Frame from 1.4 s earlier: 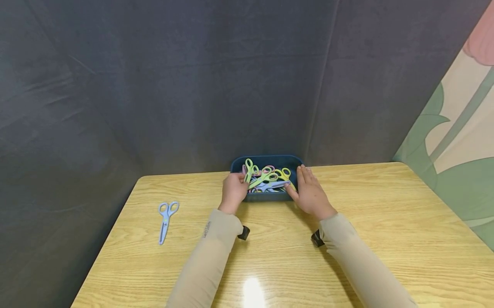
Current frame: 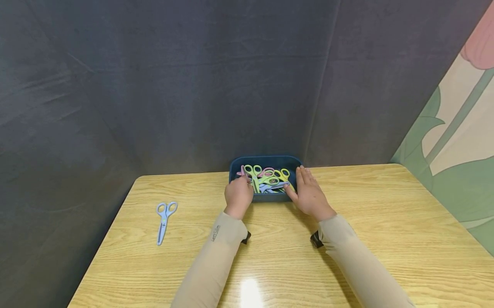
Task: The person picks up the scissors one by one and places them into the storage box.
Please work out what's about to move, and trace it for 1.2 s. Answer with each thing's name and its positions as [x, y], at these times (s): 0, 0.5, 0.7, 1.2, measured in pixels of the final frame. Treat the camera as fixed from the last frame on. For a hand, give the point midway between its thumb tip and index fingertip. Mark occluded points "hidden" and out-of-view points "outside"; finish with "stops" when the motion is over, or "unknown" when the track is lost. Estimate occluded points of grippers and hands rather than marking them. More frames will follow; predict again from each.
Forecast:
left hand: [254, 184] [259, 185] [258, 185] [242, 180]

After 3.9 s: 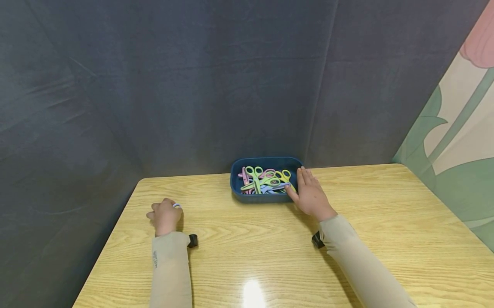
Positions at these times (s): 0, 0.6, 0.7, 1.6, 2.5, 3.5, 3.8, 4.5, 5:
light blue scissors: [173, 214] [172, 212] [171, 211] [183, 213] [198, 206] [211, 196] [217, 194] [226, 189] [233, 187]
left hand: [181, 209] [181, 205] [182, 204] [187, 194] [190, 190] [206, 182] [209, 181] [216, 180] [223, 180]

